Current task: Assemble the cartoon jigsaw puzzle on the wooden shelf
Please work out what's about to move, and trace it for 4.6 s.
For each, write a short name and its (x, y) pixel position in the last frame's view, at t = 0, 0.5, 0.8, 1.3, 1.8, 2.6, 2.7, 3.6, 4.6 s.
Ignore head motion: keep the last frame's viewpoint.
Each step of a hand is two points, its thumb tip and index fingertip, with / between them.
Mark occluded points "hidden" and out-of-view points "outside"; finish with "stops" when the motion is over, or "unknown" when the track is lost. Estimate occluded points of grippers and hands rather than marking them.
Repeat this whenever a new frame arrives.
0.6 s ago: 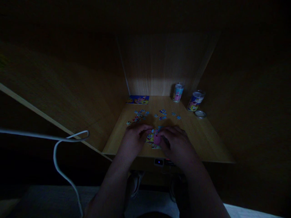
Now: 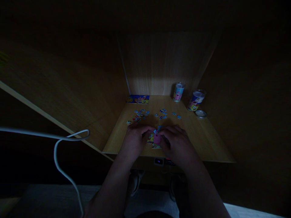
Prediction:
left hand: (151, 131)/(156, 132) (152, 133)/(155, 134) (146, 132)/(155, 130) (139, 133)/(145, 133) (144, 137)/(147, 136) (145, 137)/(146, 139) (143, 136)/(146, 138) (137, 134)/(143, 136) (146, 127)/(145, 117)
right hand: (162, 139)/(158, 137) (161, 139)/(158, 138) (162, 139)/(158, 138) (162, 139)/(158, 138) (162, 138)/(158, 138) (161, 138)/(158, 138) (161, 138)/(158, 138) (164, 137)/(160, 136) (168, 133)/(165, 132)

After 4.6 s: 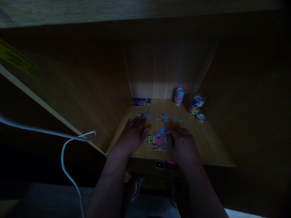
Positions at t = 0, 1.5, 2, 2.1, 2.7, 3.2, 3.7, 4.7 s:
left hand: (148, 129)/(147, 119) (149, 126)/(147, 116) (146, 127)/(150, 126) (147, 129)/(151, 128) (148, 130)/(147, 130) (147, 129)/(147, 132) (145, 127)/(146, 129) (146, 130)/(149, 132)

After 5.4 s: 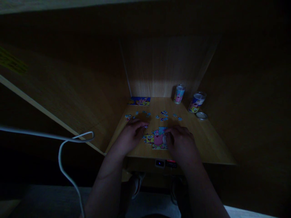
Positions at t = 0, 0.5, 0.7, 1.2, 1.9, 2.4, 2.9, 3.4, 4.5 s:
blue and pink puzzle piece: (145, 127) (147, 126) (146, 127) (148, 131) (148, 132) (147, 132) (148, 133) (149, 133) hidden
left hand: (144, 127)/(150, 127) (145, 128)/(150, 124) (145, 128)/(147, 129) (147, 130)/(148, 131) (146, 130)/(148, 132) (145, 130)/(148, 132) (143, 129)/(148, 131) (142, 131)/(149, 137) (147, 132)/(153, 132)
right hand: (169, 135)/(166, 134) (169, 134)/(166, 134) (169, 134)/(166, 134) (169, 134)/(166, 134) (169, 134)/(166, 135) (169, 134)/(166, 134) (169, 134)/(166, 134) (169, 134)/(166, 134) (160, 133)/(159, 124)

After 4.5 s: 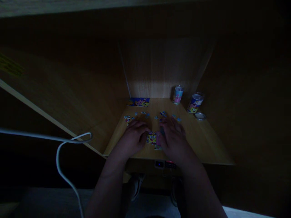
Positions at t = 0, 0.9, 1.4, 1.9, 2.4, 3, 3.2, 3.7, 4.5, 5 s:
dark multicolored puzzle piece: hidden hidden hidden hidden (142, 127) (144, 128) (145, 127) (145, 128) (148, 131) (153, 131)
left hand: (146, 133)/(152, 133) (147, 133)/(156, 128) (138, 131)/(145, 124) (136, 123)/(138, 123) (139, 126)/(141, 127) (142, 128)/(141, 129) (141, 128)/(141, 129) (143, 129)/(143, 130) (146, 130)/(148, 132) (152, 133)/(151, 132)
right hand: (159, 134)/(158, 125) (154, 137)/(153, 125) (156, 136)/(155, 130) (157, 134)/(155, 131) (158, 133)/(155, 131) (158, 133)/(156, 131) (158, 133)/(155, 131) (157, 133)/(156, 132) (156, 135)/(155, 132) (158, 137)/(155, 136)

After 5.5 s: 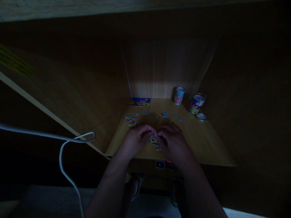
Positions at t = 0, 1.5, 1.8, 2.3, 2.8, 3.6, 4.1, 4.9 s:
light blue puzzle piece: hidden hidden hidden hidden hidden (155, 128) (150, 126) (147, 132)
left hand: (152, 133)/(155, 134) (148, 135)/(158, 137) (148, 134)/(158, 137) (146, 136)/(157, 137) (146, 136)/(156, 138) (148, 127)/(153, 127) (149, 130)/(153, 125) (145, 129)/(149, 129)
right hand: (158, 137)/(157, 138) (162, 138)/(158, 140) (162, 138)/(158, 140) (165, 134)/(160, 133) unknown

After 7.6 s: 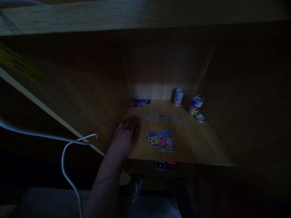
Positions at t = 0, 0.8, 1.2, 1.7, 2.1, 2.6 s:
left hand: (137, 128)/(138, 123) (134, 127)/(137, 126) (141, 132)/(151, 126) (139, 128)/(142, 125) (139, 128)/(143, 128) (141, 131)/(149, 129)
right hand: (184, 200)/(190, 200) (166, 138)/(164, 139) stops

